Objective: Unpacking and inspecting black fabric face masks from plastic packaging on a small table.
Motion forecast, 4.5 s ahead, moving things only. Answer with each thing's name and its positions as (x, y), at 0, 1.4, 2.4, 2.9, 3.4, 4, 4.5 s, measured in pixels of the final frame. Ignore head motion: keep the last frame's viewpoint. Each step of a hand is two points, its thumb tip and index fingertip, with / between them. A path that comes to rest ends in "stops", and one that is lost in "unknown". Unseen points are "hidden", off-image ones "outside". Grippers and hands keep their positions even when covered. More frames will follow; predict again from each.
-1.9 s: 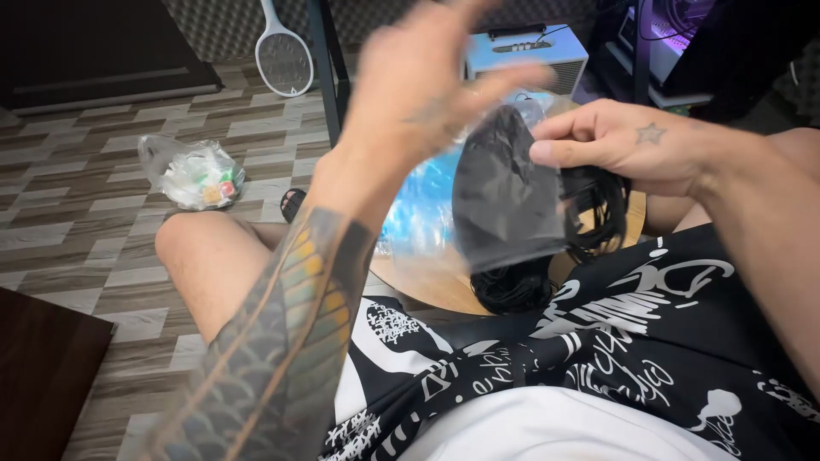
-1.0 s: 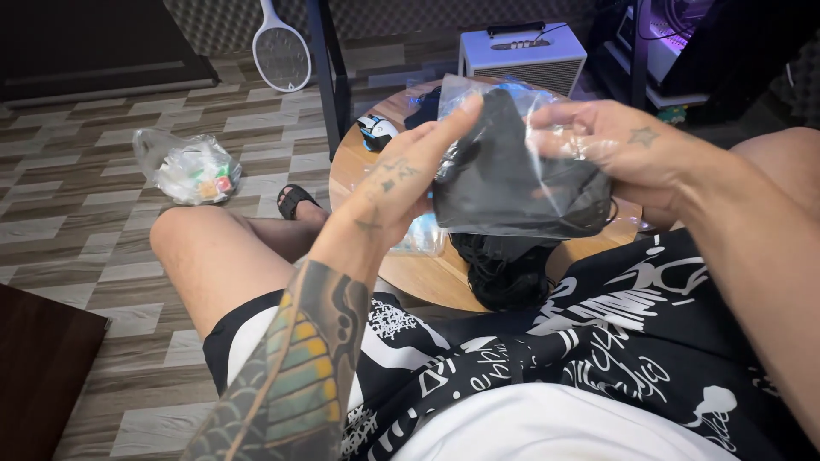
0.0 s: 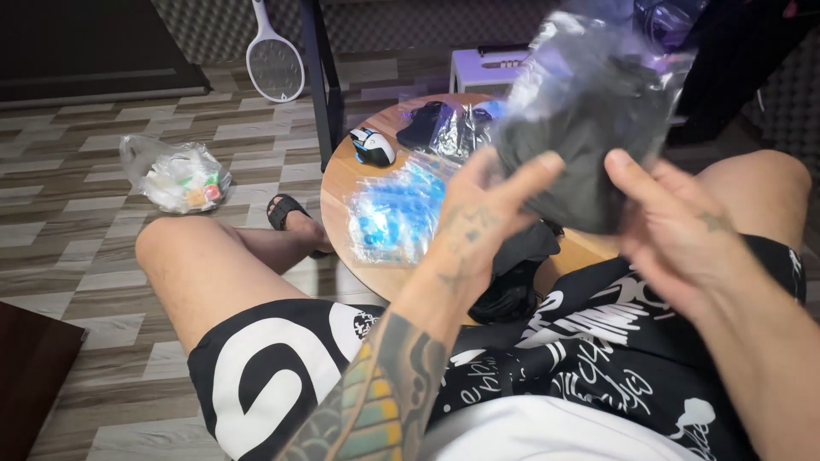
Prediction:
black fabric face mask: hidden (507, 226) (507, 226) (507, 226) (507, 226) (513, 226) (470, 234)
left hand: (549, 156)/(533, 145) (446, 203)/(442, 202) (444, 217)/(444, 217) (434, 224)/(435, 220) (415, 225)/(421, 226) (418, 229)/(423, 227) (454, 217)/(453, 213)

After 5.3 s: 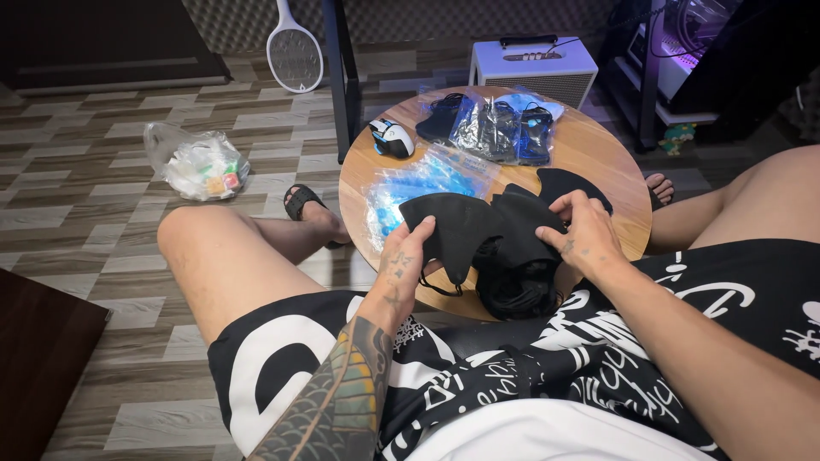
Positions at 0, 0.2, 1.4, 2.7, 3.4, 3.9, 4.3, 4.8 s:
black fabric face mask: (525, 224) (525, 223) (488, 233) (460, 225) (453, 225) (446, 221) hidden hidden
black fabric face mask: hidden hidden hidden (524, 223) (531, 221) (550, 186) (489, 227) (482, 234)
left hand: (435, 215)/(442, 220) (434, 215)/(440, 220) (431, 192)/(446, 208) (452, 213)/(456, 223) (446, 213)/(448, 218) (433, 214)/(440, 223) (462, 214)/(469, 227) (436, 188)/(476, 215)
right hand: (542, 235)/(555, 212) (548, 227)/(556, 209) (511, 205)/(512, 191) (528, 209)/(536, 195) (550, 229)/(566, 210) (591, 174)/(597, 168) (509, 200)/(510, 189) (500, 212)/(498, 198)

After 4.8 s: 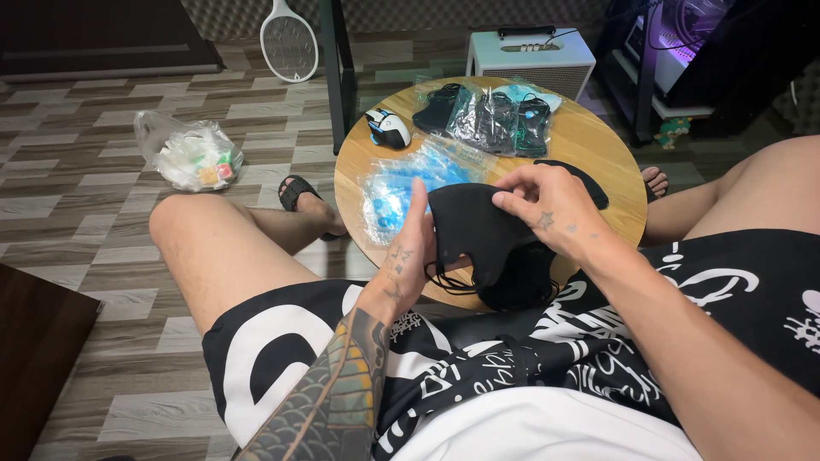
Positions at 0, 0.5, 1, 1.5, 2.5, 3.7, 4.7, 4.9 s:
black fabric face mask: (480, 224) (485, 226) (484, 231) (475, 218) (448, 209) hidden hidden hidden
black fabric face mask: hidden hidden hidden hidden (535, 206) (478, 221) (488, 226) (485, 229)
left hand: (436, 177)/(476, 206) (449, 183)/(466, 193) (433, 188)/(446, 185) (468, 212)/(470, 225) (439, 208)/(445, 212) (472, 208)/(479, 226) (443, 182)/(449, 185) (438, 189)/(443, 186)
right hand: (500, 203)/(497, 188) (501, 188)/(492, 186) (500, 194)/(488, 196) (500, 170)/(494, 175) (550, 218)/(573, 194) (488, 198)/(499, 183) (502, 188)/(490, 185) (500, 192)/(486, 188)

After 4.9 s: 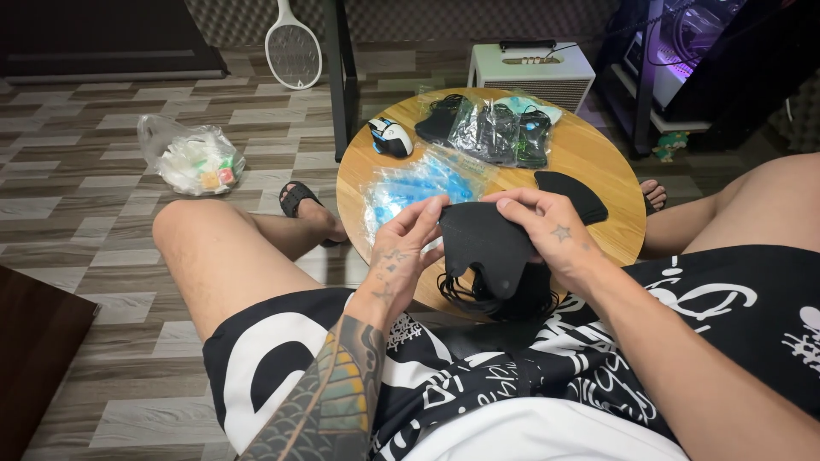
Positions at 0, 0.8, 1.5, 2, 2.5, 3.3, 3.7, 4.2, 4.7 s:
black fabric face mask: (487, 241) (458, 221) (446, 218) (446, 218) (445, 217) (442, 215) hidden hidden hidden
black fabric face mask: hidden (517, 225) (529, 221) (544, 215) (553, 193) (568, 170) (471, 220) (470, 223) (475, 229)
left hand: (441, 201)/(446, 197) (451, 217)/(454, 228) (440, 215)/(444, 222) (441, 215)/(445, 222) (436, 213)/(443, 221) (430, 214)/(437, 216) (460, 213)/(458, 221) (466, 209)/(471, 224) (454, 205)/(465, 213)
right hand: (502, 204)/(488, 200) (523, 190)/(522, 189) (542, 238)/(567, 212) (567, 214)/(579, 204) (587, 192)/(583, 186) (601, 172)/(594, 168) (495, 199)/(491, 189) (496, 206)/(505, 190) (493, 196)/(483, 190)

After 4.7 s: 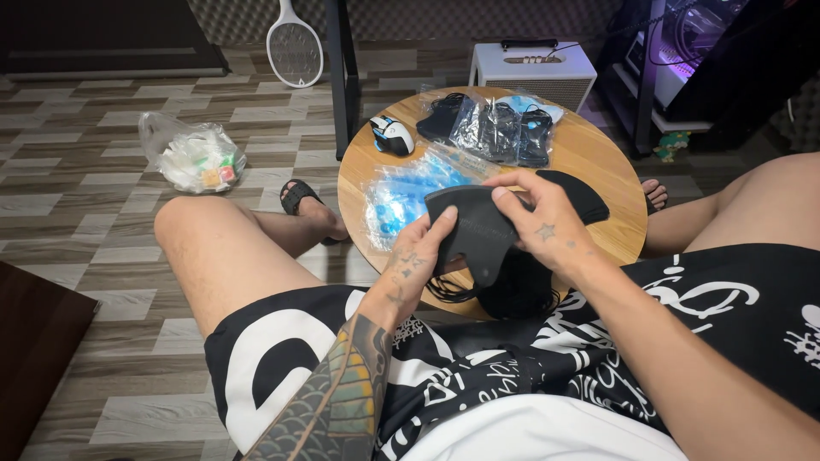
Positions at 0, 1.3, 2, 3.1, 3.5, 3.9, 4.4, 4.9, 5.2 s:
black fabric face mask: (477, 227) (458, 214) (457, 215) hidden hidden hidden hidden hidden hidden
black fabric face mask: hidden (523, 222) (532, 221) (476, 224) (478, 225) (480, 226) (481, 228) (479, 229) (484, 224)
left hand: (457, 202)/(467, 210) (455, 207)/(460, 222) (451, 211)/(458, 223) (471, 217)/(469, 229) (476, 221)/(475, 236) (466, 197)/(480, 223) (434, 187)/(443, 182) (432, 192)/(441, 188) (466, 202)/(474, 215)
right hand: (495, 193)/(485, 187) (529, 192)/(535, 184) (554, 227)/(570, 215) (498, 205)/(502, 198) (503, 206)/(510, 197) (502, 200)/(502, 181) (507, 194)/(492, 186) (504, 194)/(487, 185) (505, 183)/(489, 175)

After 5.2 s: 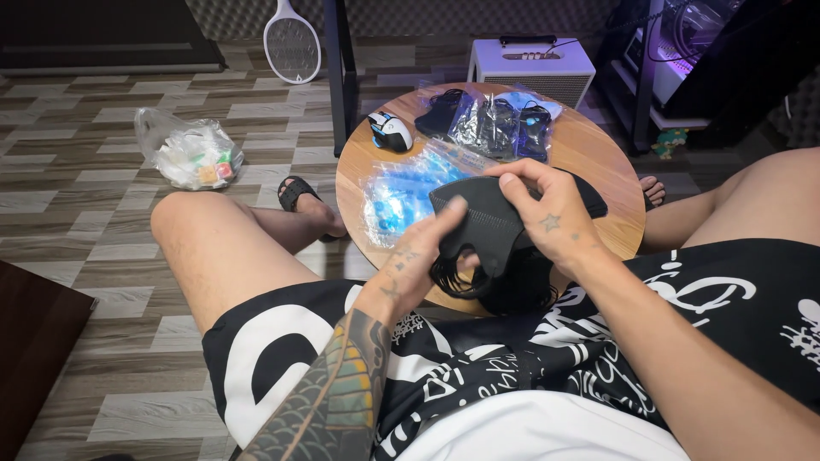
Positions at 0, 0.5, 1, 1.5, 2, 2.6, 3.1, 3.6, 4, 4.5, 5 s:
black fabric face mask: (483, 219) (452, 208) (454, 209) (440, 206) hidden hidden hidden hidden hidden hidden hidden
black fabric face mask: hidden (519, 219) (529, 221) (555, 197) (482, 226) (480, 225) (483, 223) (485, 231) (485, 232) (487, 224) (453, 208)
left hand: (465, 197)/(473, 210) (448, 201)/(453, 217) (447, 203)/(452, 217) (433, 200)/(438, 218) (471, 209)/(472, 226) (447, 177)/(473, 214) (464, 197)/(469, 217) (438, 187)/(446, 181) (437, 186)/(447, 180) (460, 191)/(464, 198) (444, 202)/(443, 214)
right hand: (504, 178)/(488, 169) (531, 218)/(548, 201) (549, 228)/(567, 208) (589, 176)/(589, 171) (489, 194)/(492, 187) (493, 191)/(497, 185) (504, 182)/(494, 178) (500, 195)/(490, 197) (497, 196)/(488, 200) (503, 182)/(497, 180) (538, 208)/(552, 194)

